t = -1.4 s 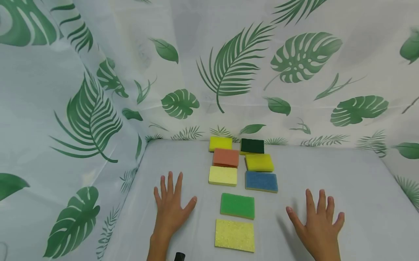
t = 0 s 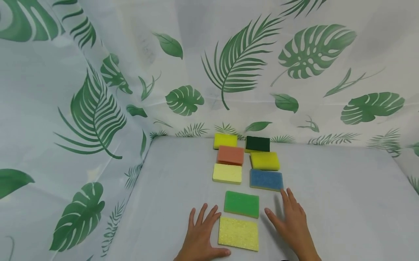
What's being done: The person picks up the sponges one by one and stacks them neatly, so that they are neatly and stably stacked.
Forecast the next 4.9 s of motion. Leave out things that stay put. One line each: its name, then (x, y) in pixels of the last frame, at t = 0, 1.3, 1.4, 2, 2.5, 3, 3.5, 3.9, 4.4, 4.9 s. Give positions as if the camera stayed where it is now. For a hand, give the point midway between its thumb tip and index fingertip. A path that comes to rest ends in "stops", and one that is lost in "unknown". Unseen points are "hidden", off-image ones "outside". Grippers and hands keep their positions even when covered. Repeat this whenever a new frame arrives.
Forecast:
large speckled yellow sponge: (238, 233) (238, 233) (239, 233) (239, 226) (240, 224) (240, 223) (241, 221) (241, 220) (241, 222) (241, 231)
bright green sponge: (242, 204) (242, 204) (242, 204) (242, 202) (244, 199) (245, 197) (245, 196) (248, 195) (246, 205) (240, 217)
left hand: (234, 230) (234, 229) (235, 227) (235, 220) (236, 219) stops
right hand: (280, 199) (262, 200) (261, 200) (261, 202) (263, 199) (263, 196) (263, 195) (266, 195) (263, 203) (257, 213)

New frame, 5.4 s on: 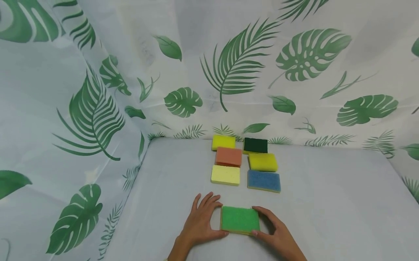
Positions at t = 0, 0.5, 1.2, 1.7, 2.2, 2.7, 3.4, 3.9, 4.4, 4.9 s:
right hand: (257, 217) (255, 218) (256, 217) (256, 216) (264, 205) (285, 188) (283, 181) (279, 183) stops

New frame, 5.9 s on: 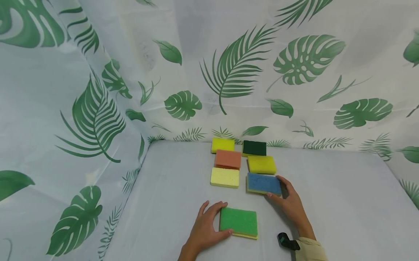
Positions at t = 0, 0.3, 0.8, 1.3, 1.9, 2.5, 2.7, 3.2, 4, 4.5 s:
blue-topped sponge: (264, 184) (265, 184) (267, 188) (266, 192) (263, 196) (256, 201) (254, 205) (244, 215) (240, 220) (240, 220)

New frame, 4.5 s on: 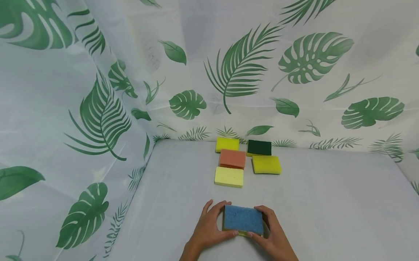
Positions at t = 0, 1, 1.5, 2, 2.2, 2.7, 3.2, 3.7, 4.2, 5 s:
pale yellow sponge: (229, 177) (229, 177) (229, 177) (229, 177) (229, 177) (229, 177) (229, 177) (229, 177) (231, 178) (241, 181)
right hand: (256, 218) (267, 192) (265, 181) (255, 176) (252, 176) (247, 177) (246, 177) (246, 177) (248, 178) (258, 181)

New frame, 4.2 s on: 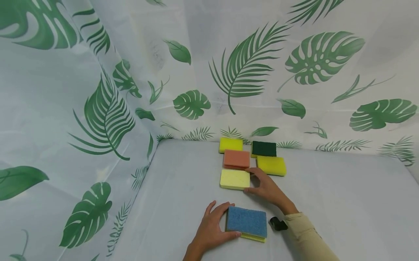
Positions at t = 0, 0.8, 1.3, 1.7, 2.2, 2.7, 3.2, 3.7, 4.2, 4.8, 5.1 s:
pale yellow sponge: (235, 179) (245, 183) (250, 198) (250, 210) (248, 217) stops
right hand: (252, 179) (262, 183) (267, 198) (267, 210) (266, 217) (265, 219) (265, 220) (265, 221) (266, 212) (282, 187) (285, 179)

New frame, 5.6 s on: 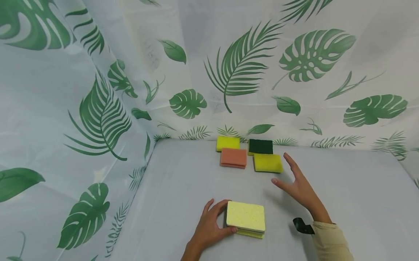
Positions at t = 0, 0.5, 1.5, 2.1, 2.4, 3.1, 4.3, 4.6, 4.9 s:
bright yellow sponge with dark underside: (268, 163) (268, 163) (268, 163) (268, 162) (268, 163) (268, 164) (267, 173) (266, 179) (264, 185)
right hand: (284, 165) (284, 161) (281, 162) (281, 162) (281, 163) (281, 165) (281, 173) (280, 179) (277, 185)

